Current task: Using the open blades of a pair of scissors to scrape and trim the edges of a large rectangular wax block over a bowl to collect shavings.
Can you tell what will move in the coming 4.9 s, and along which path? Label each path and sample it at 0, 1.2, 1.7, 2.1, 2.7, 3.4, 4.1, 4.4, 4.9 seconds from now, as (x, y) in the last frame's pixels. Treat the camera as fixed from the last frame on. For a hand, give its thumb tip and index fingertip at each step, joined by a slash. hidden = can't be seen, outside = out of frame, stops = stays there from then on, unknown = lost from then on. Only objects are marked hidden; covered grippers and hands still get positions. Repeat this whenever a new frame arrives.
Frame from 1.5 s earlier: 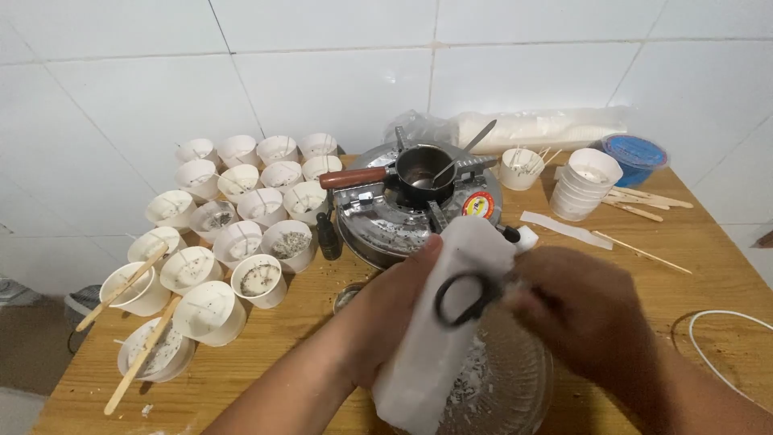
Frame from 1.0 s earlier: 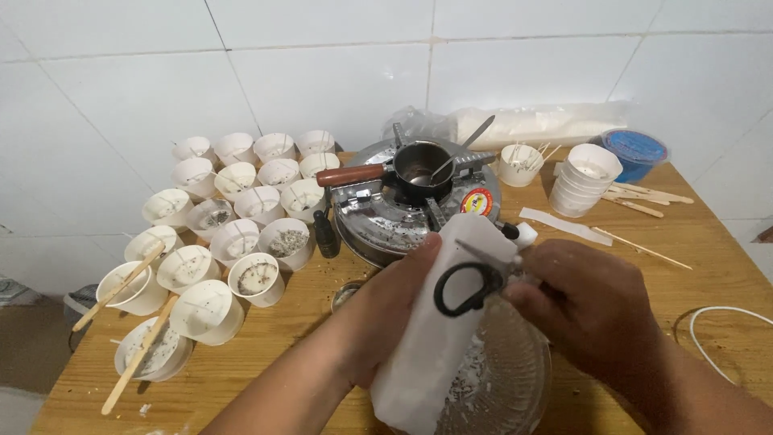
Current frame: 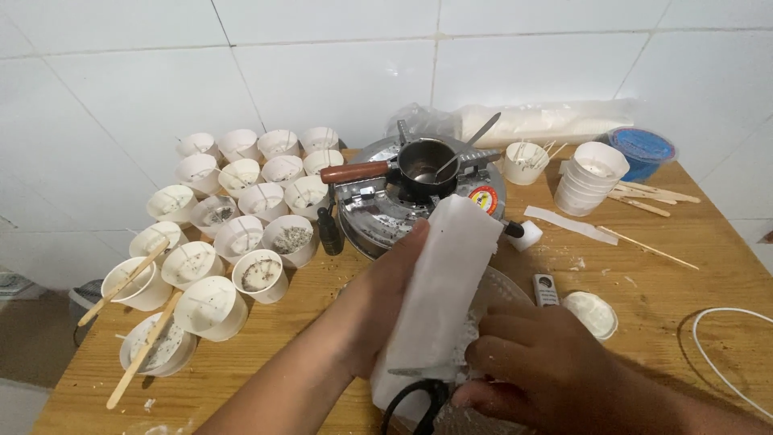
white wax block: (436, 308) (441, 320) (442, 323) (443, 326) (443, 327) (362, 257) (341, 268) (348, 297) (364, 305)
black-handled scissors: (453, 382) (493, 307) (509, 280) (517, 276) (528, 267) (479, 353) (492, 325) (482, 297) (500, 281)
left hand: (424, 225)/(476, 276) (437, 231)/(499, 271) (436, 233)/(489, 279) (436, 236)/(489, 275) (438, 240)/(486, 285) (319, 201)/(391, 215) (279, 207)/(375, 191) (297, 215)/(421, 216) (310, 232)/(425, 229)
right hand: (457, 397)/(482, 374) (501, 321)/(525, 314) (518, 297)/(519, 279) (525, 290)/(537, 289) (534, 277)/(546, 286) (507, 359)/(506, 335) (486, 341)/(500, 321) (499, 324)/(498, 298) (511, 308)/(507, 303)

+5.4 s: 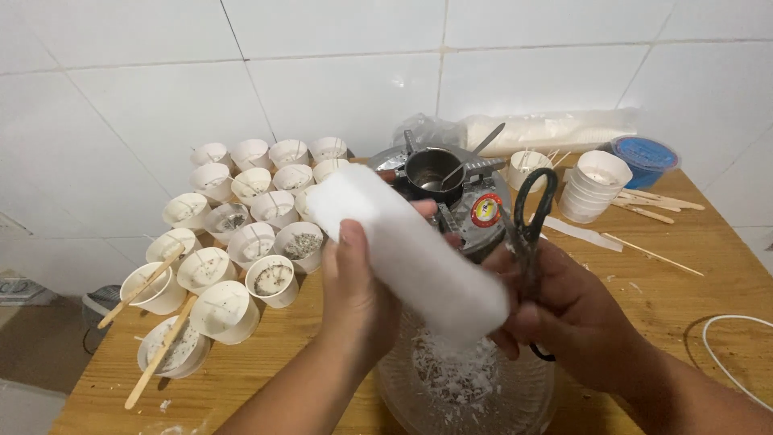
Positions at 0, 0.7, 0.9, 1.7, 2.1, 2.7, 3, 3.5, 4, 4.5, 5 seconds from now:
white wax block: (408, 254) (461, 253) (451, 275) (473, 324) (413, 287) (420, 295) (410, 282) (407, 279) (408, 282) (417, 292) (416, 292)
black-handled scissors: (528, 256) (575, 236) (579, 248) (580, 238) (587, 257) (485, 356) (450, 378) (453, 388) (460, 383) stops
left hand: (348, 224)/(395, 193) (316, 235)/(445, 229) (336, 264)/(424, 239) (384, 277)/(471, 273) (372, 278)/(437, 270) (384, 255)/(414, 216) (369, 247)/(410, 228) (363, 241)/(434, 256) (370, 243)/(418, 236) (381, 245)/(421, 234) (383, 245)/(420, 225)
right hand: (516, 316)/(493, 289) (582, 326)/(517, 247) (581, 337)/(502, 260) (575, 287)/(522, 260) (585, 276)/(511, 257) (512, 357)/(507, 347) (487, 388)/(476, 369) (483, 396)/(471, 369) (489, 386)/(490, 367) (486, 388)/(484, 364) (492, 392)/(482, 364)

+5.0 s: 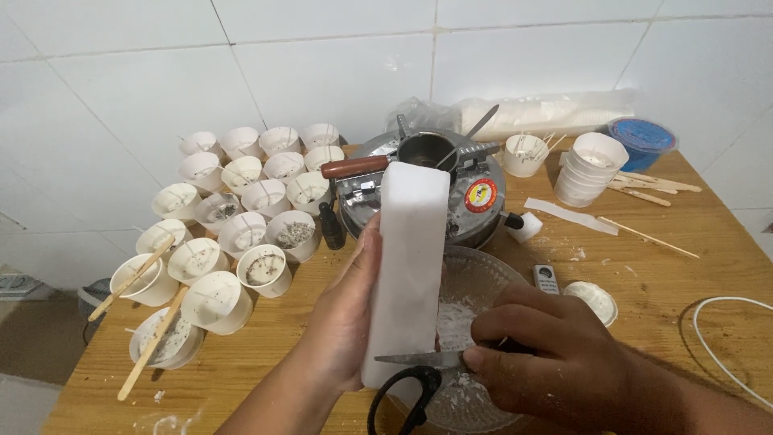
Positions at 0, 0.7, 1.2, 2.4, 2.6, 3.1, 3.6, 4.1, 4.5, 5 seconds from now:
white wax block: (406, 278) (420, 289) (422, 289) (439, 305) (429, 298) (440, 313) stops
black-handled scissors: (443, 365) (448, 335) (449, 328) (471, 274) (464, 301) (485, 276) (488, 269) (489, 261) (470, 311) (487, 270)
left hand: (370, 231)/(409, 210) (381, 241)/(421, 212) (386, 241)/(433, 210) (418, 255)/(463, 240) (398, 251)/(438, 227) (416, 260)/(450, 226) (414, 263)/(448, 231) (417, 264)/(445, 229) (416, 264)/(452, 226) (418, 261)/(455, 232)
right hand: (481, 376)/(470, 349) (483, 339)/(474, 326) (484, 333)/(472, 319) (508, 289)/(499, 282) (494, 298)/(504, 307) (516, 293)/(514, 277) (516, 286)/(519, 272) (519, 281)/(522, 268) (499, 316)/(504, 322) (515, 292)/(520, 276)

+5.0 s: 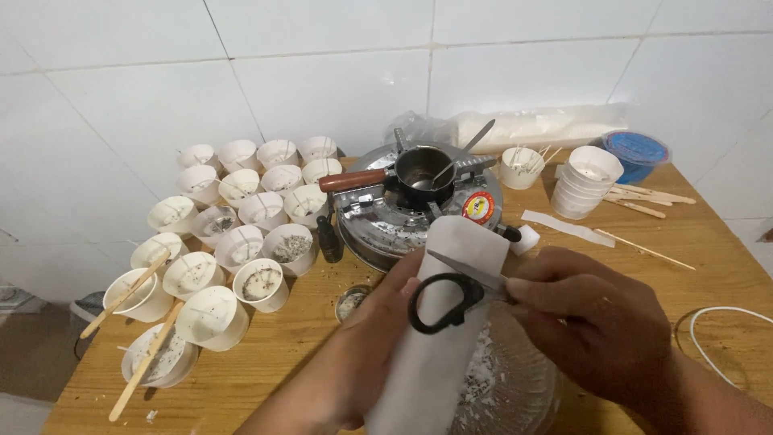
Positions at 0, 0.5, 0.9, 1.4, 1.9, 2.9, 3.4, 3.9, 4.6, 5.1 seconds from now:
black-handled scissors: (487, 285) (477, 305) (483, 289) (481, 293) (485, 284) (465, 332) (453, 362) (457, 351) (464, 328) (458, 344)
left hand: (418, 277)/(455, 247) (409, 275)/(446, 243) (413, 280)/(451, 246) (410, 275)/(447, 241) (417, 272)/(456, 244) (410, 277)/(438, 238) (408, 282)/(452, 242) (406, 275)/(439, 241) stops
right hand: (515, 308)/(520, 291) (507, 323)/(500, 323) (512, 316)/(515, 299) (514, 315)/(513, 297) (513, 306)/(514, 291) (495, 349)/(489, 329) (486, 379)/(478, 360) (485, 367)/(483, 347) (496, 346)/(492, 329) (489, 363)/(481, 339)

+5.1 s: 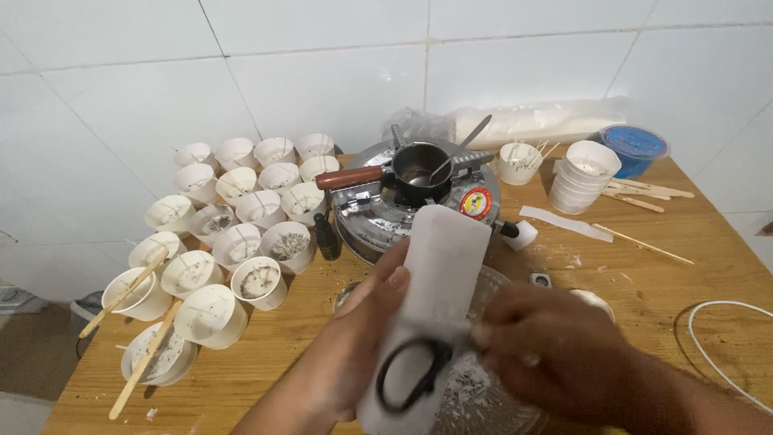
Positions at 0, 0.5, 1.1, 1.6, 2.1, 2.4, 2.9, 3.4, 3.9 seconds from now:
white wax block: (425, 320) (426, 319) (431, 323) (421, 313) (422, 310) (418, 305) (406, 294) (443, 263) (413, 275)
black-handled scissors: (455, 341) (453, 351) (468, 308) (512, 304) (501, 302) (508, 296) (503, 292) (527, 272) (487, 292)
left hand: (403, 275)/(436, 241) (402, 273)/(447, 240) (413, 275)/(452, 242) (400, 279)/(422, 228) (405, 276)/(427, 229) (403, 269)/(425, 228) (370, 261)/(398, 204) (445, 258)/(439, 194) (408, 280)/(409, 205)
right hand: (486, 359)/(478, 335) (481, 368)/(480, 345) (499, 327)/(495, 312) (538, 323)/(528, 293) (524, 320)/(516, 286) (530, 316)/(518, 280) (519, 314)/(517, 282) (523, 285)/(535, 267) (509, 288)/(496, 282)

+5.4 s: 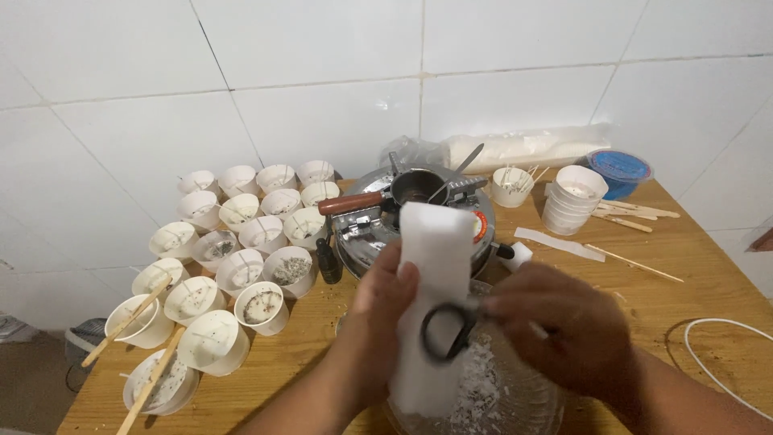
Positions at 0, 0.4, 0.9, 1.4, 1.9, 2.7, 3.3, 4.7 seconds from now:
white wax block: (431, 309) (435, 306) (413, 296) (378, 280) (385, 284) (411, 264) (430, 297) (440, 312)
black-handled scissors: (479, 312) (521, 274) (461, 350) (517, 278) (525, 256) (457, 324) (456, 367) (480, 310)
left hand: (415, 269)/(432, 243) (421, 283)/(427, 241) (385, 252)/(409, 227) (342, 243)/(411, 232) (324, 231)/(410, 232) (368, 224)/(433, 258) (404, 248)/(451, 267) (422, 254)/(451, 252)
right hand: (505, 318)/(485, 309) (546, 287)/(544, 272) (489, 355)/(472, 341) (533, 305)/(535, 287) (529, 284)/(541, 249) (484, 339)/(483, 296) (477, 378)/(471, 348) (499, 323)/(518, 309)

